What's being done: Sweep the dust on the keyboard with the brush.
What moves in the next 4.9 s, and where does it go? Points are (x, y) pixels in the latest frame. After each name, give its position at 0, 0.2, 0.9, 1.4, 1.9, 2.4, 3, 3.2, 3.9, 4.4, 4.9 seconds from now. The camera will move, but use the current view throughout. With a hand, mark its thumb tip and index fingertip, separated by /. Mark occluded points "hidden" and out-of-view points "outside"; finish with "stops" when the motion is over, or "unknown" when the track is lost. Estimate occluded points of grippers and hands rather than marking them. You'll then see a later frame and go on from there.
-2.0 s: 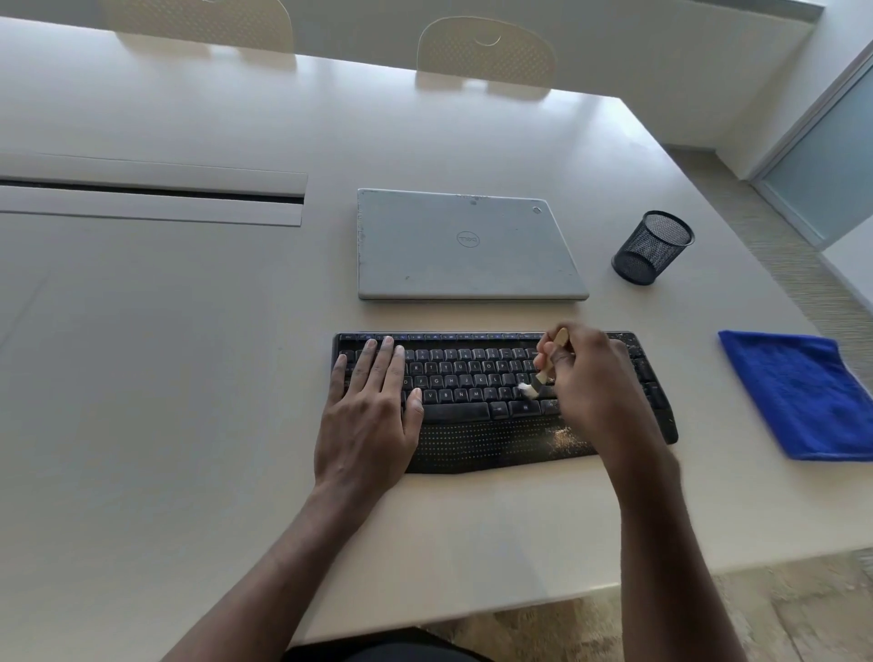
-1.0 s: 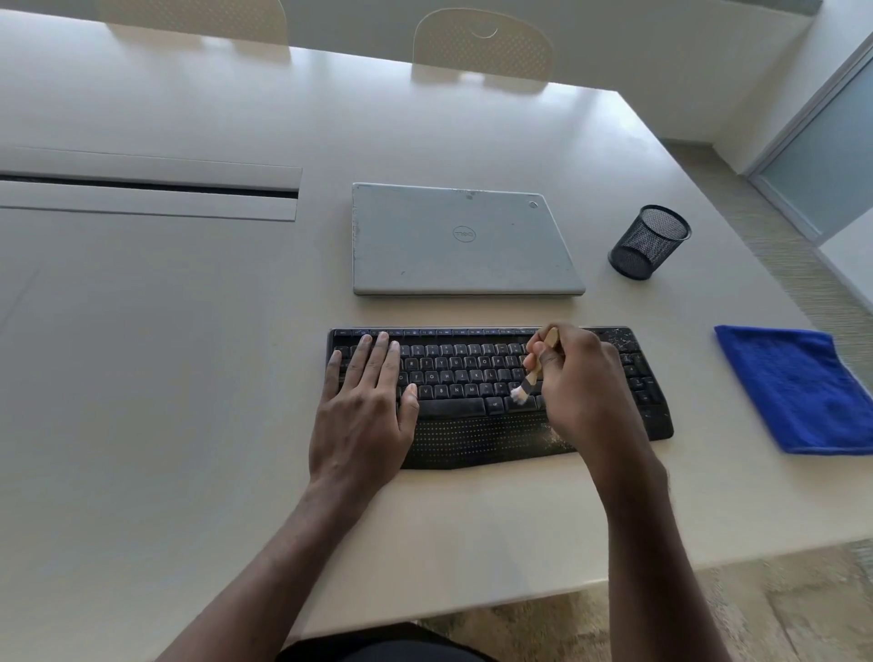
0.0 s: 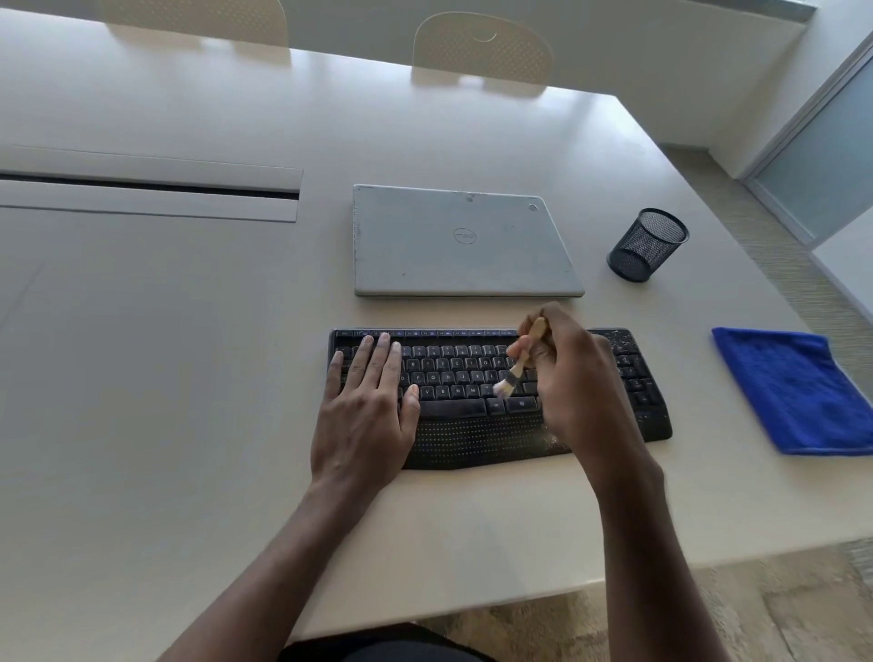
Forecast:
small wooden-handled brush: (521, 360) (485, 374) (490, 372) (527, 374) (549, 371) (567, 364) (542, 369) (564, 376) (527, 384) (517, 396) (535, 390)
right hand: (521, 341)/(516, 339) (494, 346)/(487, 345) (503, 355)/(486, 362) (534, 354)/(520, 363) (549, 353)/(536, 364) (565, 344)/(551, 355) (552, 353)/(538, 358) (584, 358)/(565, 360) (552, 361)/(542, 362) (529, 375)/(518, 379) (546, 373)/(534, 373)

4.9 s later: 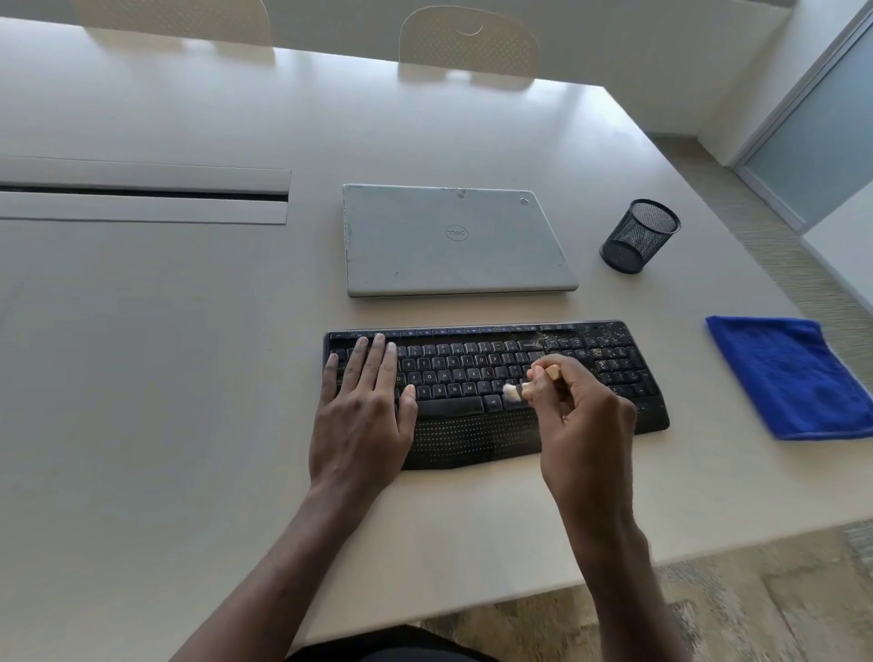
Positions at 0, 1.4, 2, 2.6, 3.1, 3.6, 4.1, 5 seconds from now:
small wooden-handled brush: (532, 386) (625, 408) (592, 413) (609, 409) (607, 431) (592, 431) (629, 395) (636, 420)
right hand: (542, 369)/(530, 369) (647, 382)/(636, 382) (609, 398)/(596, 401) (624, 407)/(610, 401) (621, 427)/(607, 428) (607, 429)/(594, 428) (655, 372)/(641, 383) (656, 391)/(644, 405)

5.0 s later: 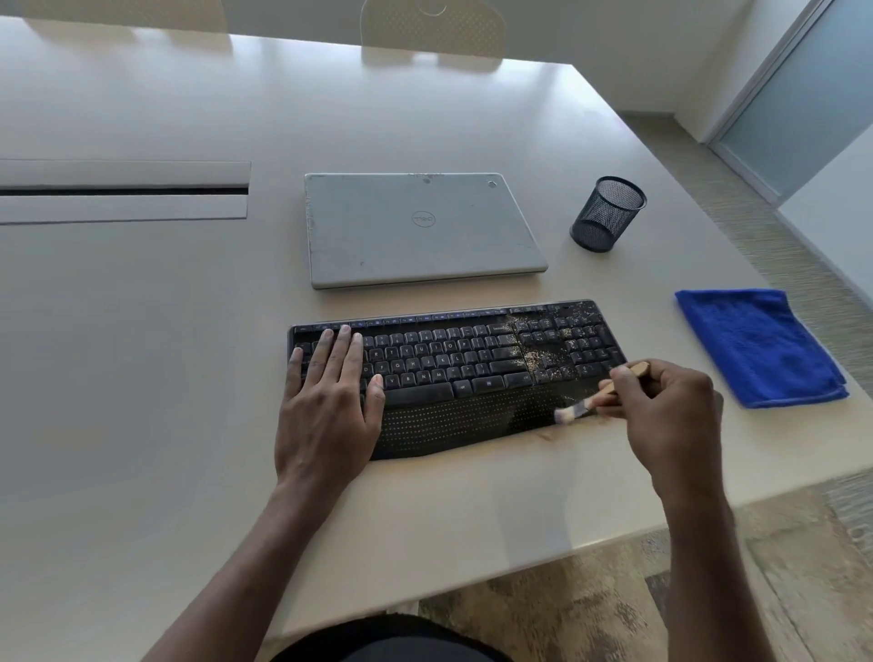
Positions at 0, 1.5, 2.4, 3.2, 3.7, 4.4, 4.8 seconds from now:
small wooden-handled brush: (600, 396) (611, 369) (529, 322) (526, 330) (525, 339) (574, 330) (532, 298)
right hand: (619, 366)/(607, 381) (626, 344)/(613, 352) (545, 294)/(535, 310) (542, 297)/(531, 313) (545, 309)/(535, 324) (591, 302)/(579, 317) (542, 270)/(533, 285)

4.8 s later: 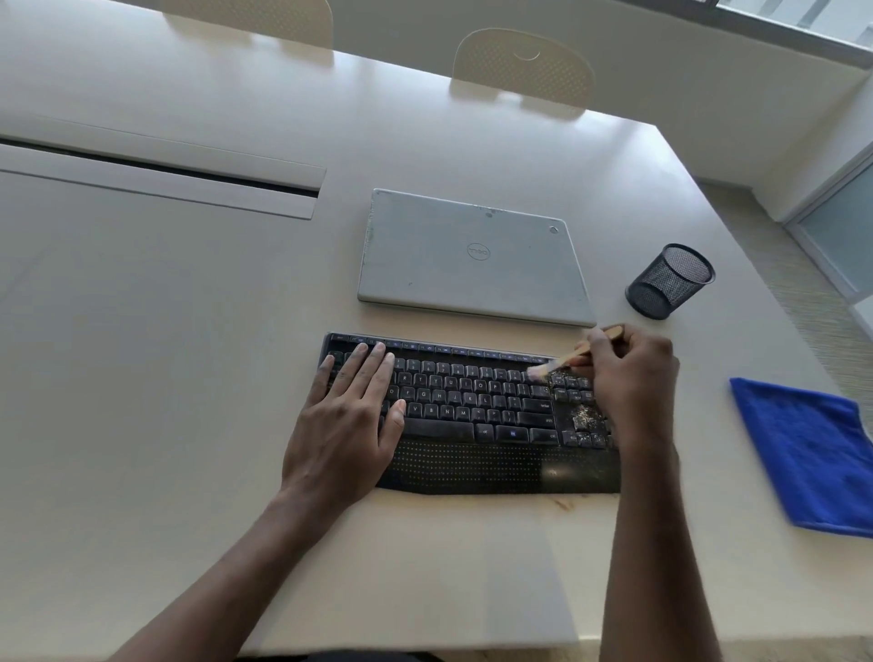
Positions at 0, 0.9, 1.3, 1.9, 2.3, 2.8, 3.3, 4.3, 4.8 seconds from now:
small wooden-handled brush: (576, 355) (587, 367) (551, 338) (586, 341) (580, 354) (582, 364) (540, 355) (555, 364) (564, 359)
right hand: (593, 328)/(580, 342) (615, 341)/(601, 355) (578, 316)/(564, 326) (606, 315)/(591, 326) (597, 320)/(583, 336) (601, 339)/(586, 350) (561, 342)/(547, 345) (567, 348)/(552, 354) (575, 341)/(559, 347)

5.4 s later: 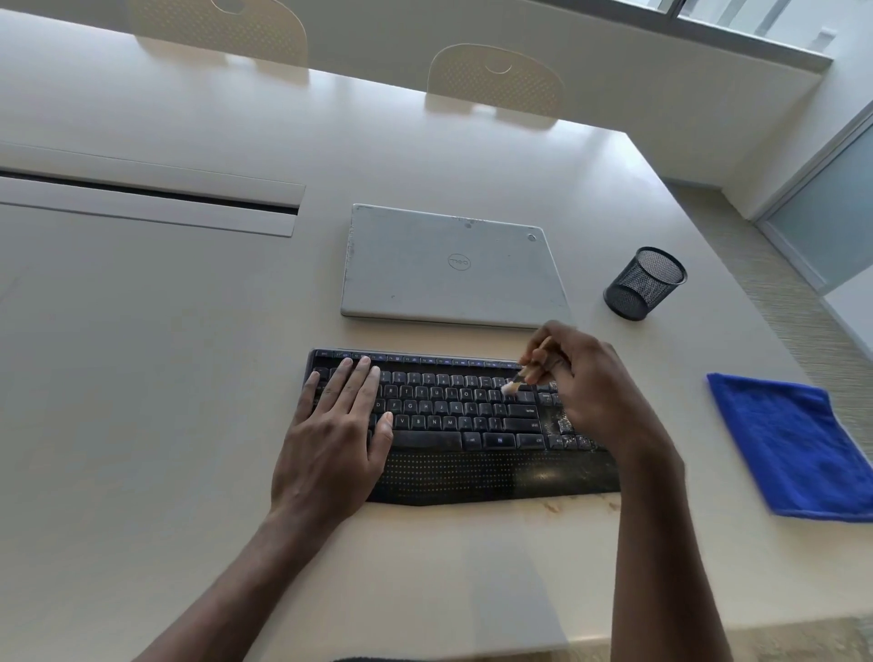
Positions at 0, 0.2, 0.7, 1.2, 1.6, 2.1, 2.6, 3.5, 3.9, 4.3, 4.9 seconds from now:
small wooden-handled brush: (529, 369) (562, 363) (542, 361) (525, 378) (528, 381) (523, 384) (561, 389) (564, 395) (554, 396) (542, 409) (582, 426)
right hand: (546, 349)/(530, 359) (574, 341)/(559, 353) (553, 338)/(542, 346) (552, 357)/(537, 365) (555, 356)/(538, 366) (554, 361)/(536, 370) (583, 362)/(563, 370) (581, 372)/(561, 379) (572, 374)/(553, 383) (568, 390)/(549, 398) (602, 406)/(581, 411)

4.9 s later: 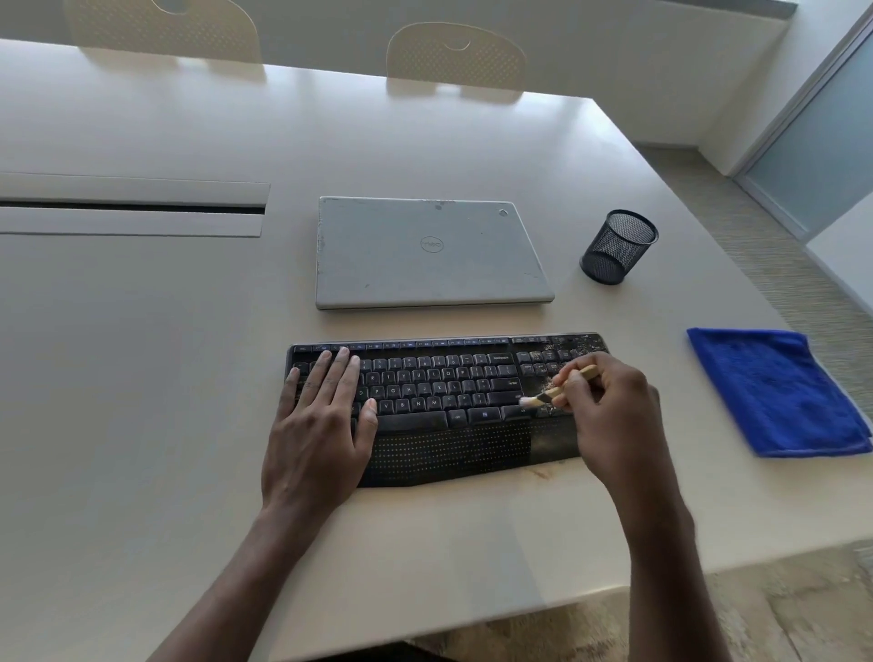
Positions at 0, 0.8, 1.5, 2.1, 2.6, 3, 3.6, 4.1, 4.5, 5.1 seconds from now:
small wooden-handled brush: (559, 390) (582, 407) (540, 380) (530, 339) (536, 314) (535, 328) (533, 319) (552, 319) (529, 305) (584, 309)
right hand: (577, 369)/(557, 376) (597, 386)/(583, 397) (552, 340)/(543, 366) (541, 300)/(532, 318) (551, 293)/(537, 301) (552, 287)/(540, 307) (556, 291)/(544, 301) (566, 291)/(555, 302) (545, 278)/(535, 288) (594, 281)/(584, 293)

